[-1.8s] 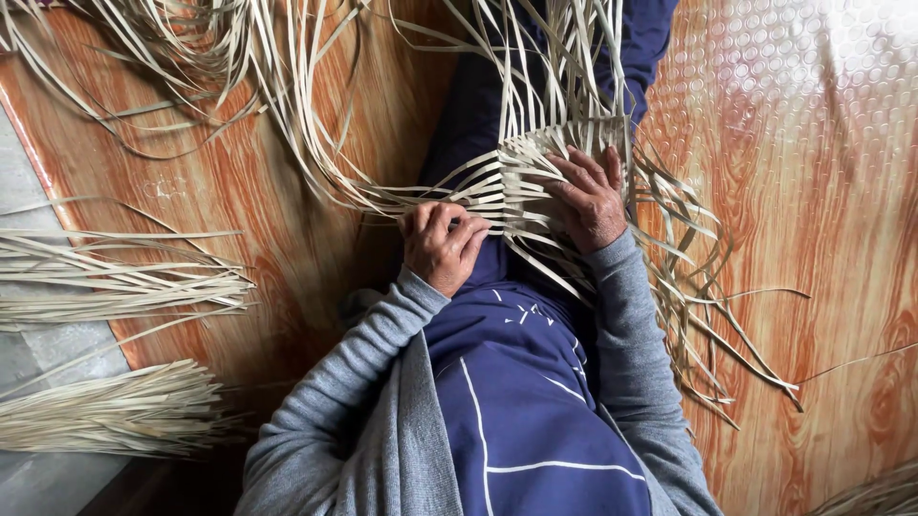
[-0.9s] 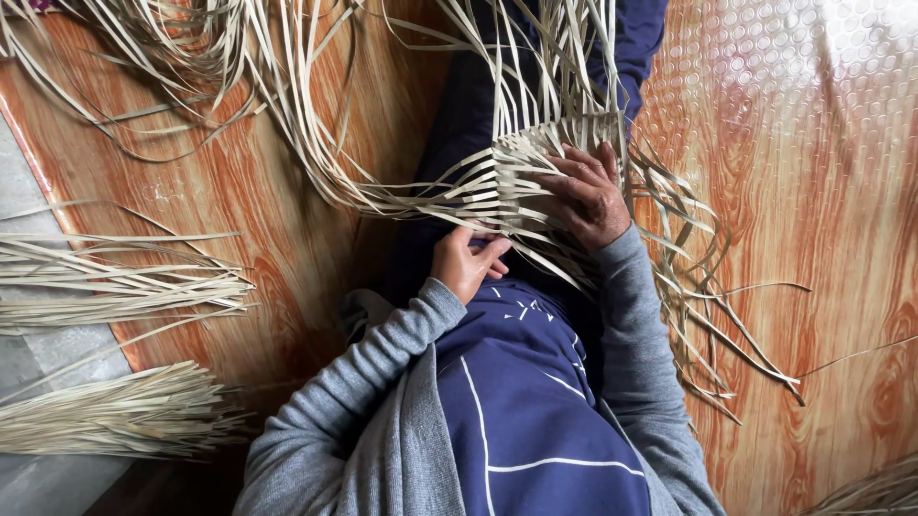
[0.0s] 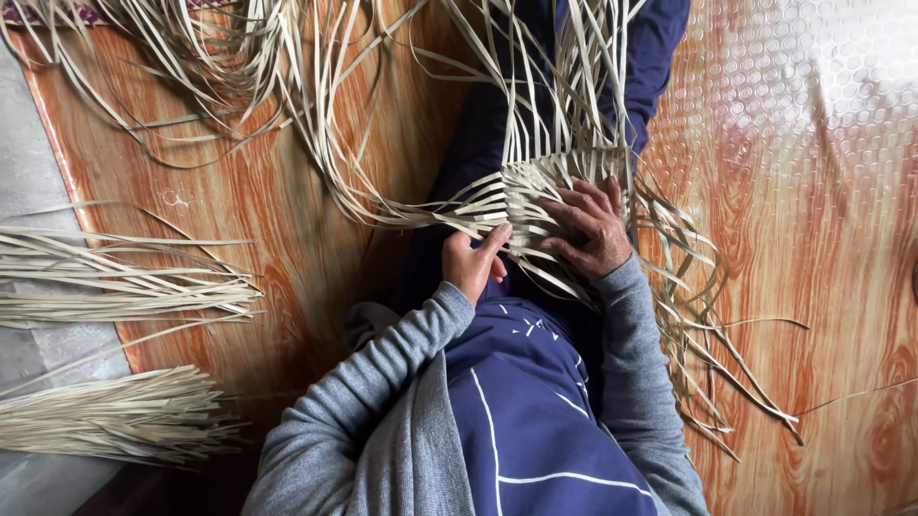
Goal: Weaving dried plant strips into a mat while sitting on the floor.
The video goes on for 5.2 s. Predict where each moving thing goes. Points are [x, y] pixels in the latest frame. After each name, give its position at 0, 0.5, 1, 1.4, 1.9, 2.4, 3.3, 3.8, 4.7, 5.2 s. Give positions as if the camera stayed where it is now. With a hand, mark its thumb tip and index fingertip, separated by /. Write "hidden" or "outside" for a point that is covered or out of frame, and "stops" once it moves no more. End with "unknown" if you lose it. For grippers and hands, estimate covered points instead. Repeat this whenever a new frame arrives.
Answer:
partly woven mat with loose strip ends: [556, 201] [560, 204] [561, 211] [571, 224] [579, 221] [595, 228] [600, 228] stops
left hand: [508, 231]/[498, 245] [508, 210]/[505, 240] [490, 186]/[485, 196] [211, 125]/[228, 141] [203, 155]/[201, 176] [397, 70]/[381, 56] outside outside [312, 12]/outside [331, 71]/[335, 79]
right hand: [538, 248]/[541, 204] [537, 250]/[542, 206] [540, 253]/[544, 211] [562, 268]/[566, 232] [575, 266]/[576, 235] [650, 276]/[650, 253] [559, 264]/[604, 209] [569, 270]/[607, 215] [581, 271]/[613, 216] [613, 278]/[632, 233]

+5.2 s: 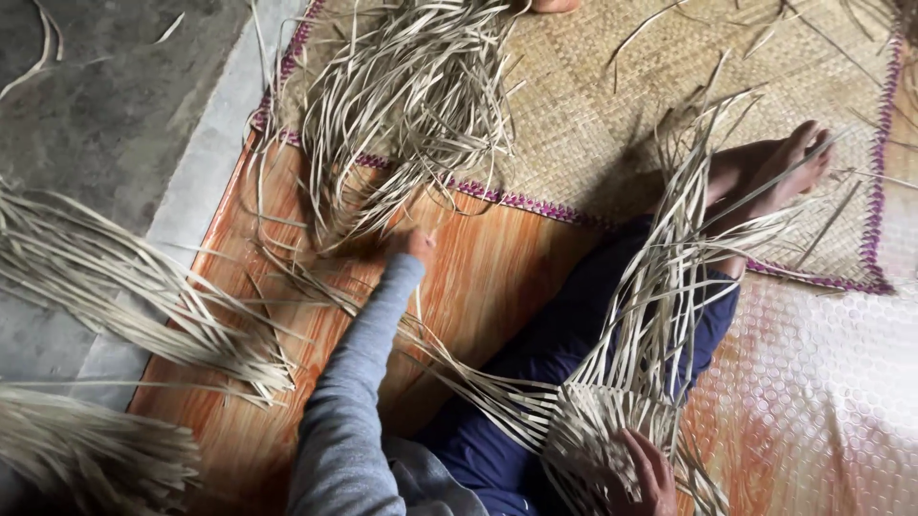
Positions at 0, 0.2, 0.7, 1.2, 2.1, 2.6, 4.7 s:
partly woven mat with loose strip ends: [605, 423] [620, 408] [608, 394] [603, 414] [620, 417] [602, 454] [602, 454]
single dried plant strip: hidden hidden hidden hidden [438, 183] [659, 457] [609, 435]
left hand: [425, 235]/[425, 241] [377, 176]/[379, 169] [294, 155]/[291, 159] [329, 172]/[336, 169] [445, 205]/[450, 202] [639, 501]/[647, 504] [498, 253]/[506, 249]
right hand: [602, 476]/[626, 437] [628, 478]/[648, 446] [590, 471]/[590, 428] [593, 483]/[584, 461] [620, 475]/[630, 457] [659, 503]/[621, 471] outside

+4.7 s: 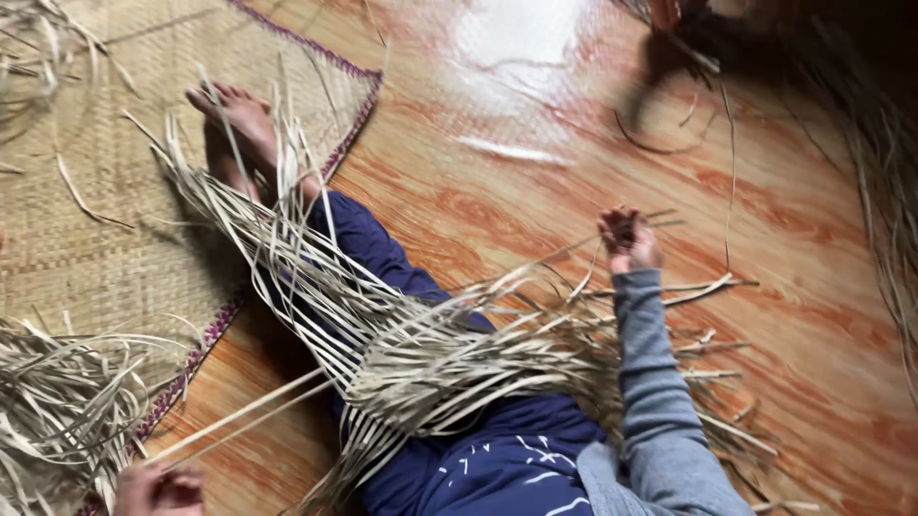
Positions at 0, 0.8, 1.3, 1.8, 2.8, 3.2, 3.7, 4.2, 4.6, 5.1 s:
partly woven mat with loose strip ends: [416, 370] [416, 370] [416, 370] [416, 370] [408, 353] [410, 358] [412, 361] [416, 362] [430, 358] [424, 361]
single dried plant strip: [387, 341] [435, 360] [267, 419] [279, 443] [368, 340] [370, 342] [368, 344] [369, 339] [404, 259] [386, 284]
left hand: [171, 463]/[160, 461] [433, 373]/[438, 354] outside outside [364, 344]/[369, 346] [373, 354]/[378, 347] [367, 357]/[375, 347] [362, 358]/[370, 349] stops
right hand: [642, 211]/[635, 208] [441, 366]/[440, 357] [419, 299]/[422, 294] [362, 315]/[365, 307] [376, 319]/[376, 310] [379, 327]/[378, 320] [376, 338]/[375, 332] [381, 321]/[376, 317] [432, 117]/[428, 119] [408, 173]/[402, 175]

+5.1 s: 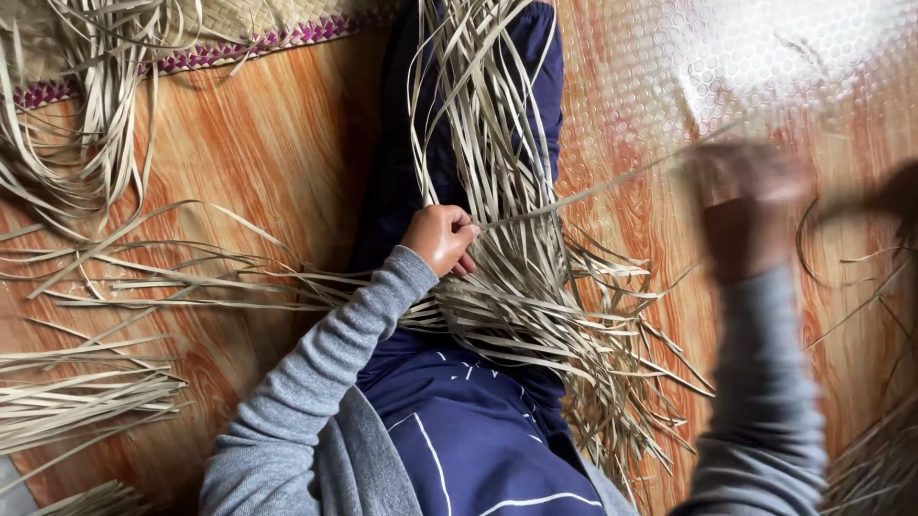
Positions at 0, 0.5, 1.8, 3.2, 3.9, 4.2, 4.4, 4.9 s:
partly woven mat with loose strip ends: [502, 280] [505, 274] [542, 262] [512, 259] [505, 264] [502, 265] [502, 267] [512, 270]
single dried plant strip: [559, 204] [550, 194] [538, 211] [505, 209] [501, 226] [498, 224] [498, 225] [512, 169]
left hand: [475, 229]/[475, 231] [479, 226]/[479, 229] [514, 224]/[518, 235] [478, 220]/[484, 220] [489, 224]/[492, 223] [490, 219]/[490, 227] [491, 218]/[488, 228] [496, 225]/[484, 234]
right hand: [709, 166]/[705, 162] [508, 236]/[513, 215] [542, 209]/[548, 204] [495, 205]/[499, 201] [509, 238]/[507, 234] [510, 247]/[504, 242] [510, 247]/[505, 244] [500, 174]/[504, 172]

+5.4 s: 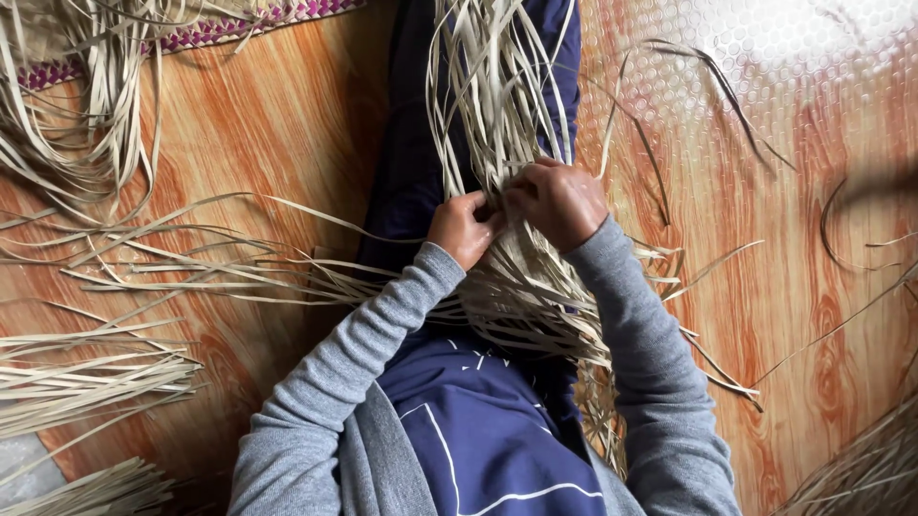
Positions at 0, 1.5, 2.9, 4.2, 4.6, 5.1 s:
partly woven mat with loose strip ends: [528, 261] [515, 266] [530, 259] [513, 273] [526, 275] [529, 272]
left hand: [508, 215]/[502, 212] [511, 222]/[494, 225] [518, 219]/[495, 226] [510, 230]/[495, 230] stops
right hand: [514, 196]/[520, 192] [518, 249]/[531, 242] [513, 197]/[518, 197] [527, 244]/[534, 242] [531, 217]/[541, 226] [537, 201]/[560, 201]

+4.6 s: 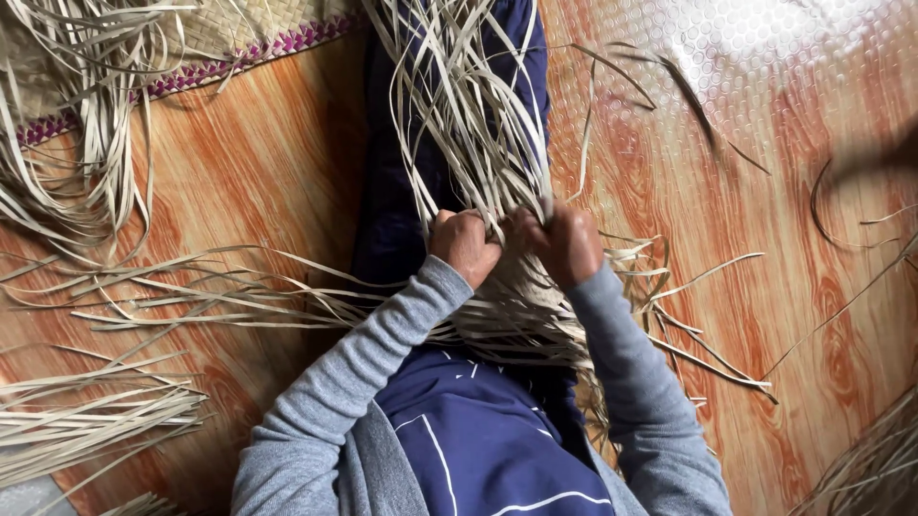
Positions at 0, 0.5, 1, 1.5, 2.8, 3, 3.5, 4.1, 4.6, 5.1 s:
left hand: [500, 235]/[484, 240] [497, 236]/[486, 244] [500, 237]/[488, 241] [507, 228]/[494, 233] [514, 231]/[483, 241] [497, 233]/[480, 246] [504, 232]/[495, 223] [514, 228]/[497, 230] [523, 233]/[492, 238] [499, 237]/[492, 243]
right hand: [518, 223]/[529, 230] [522, 207]/[545, 205] [502, 205]/[526, 213] [517, 246]/[538, 249] [502, 213]/[513, 197] [514, 217]/[542, 221] [512, 219]/[543, 215] [538, 254]/[548, 237] [525, 257]/[535, 250] [521, 227]/[535, 222]

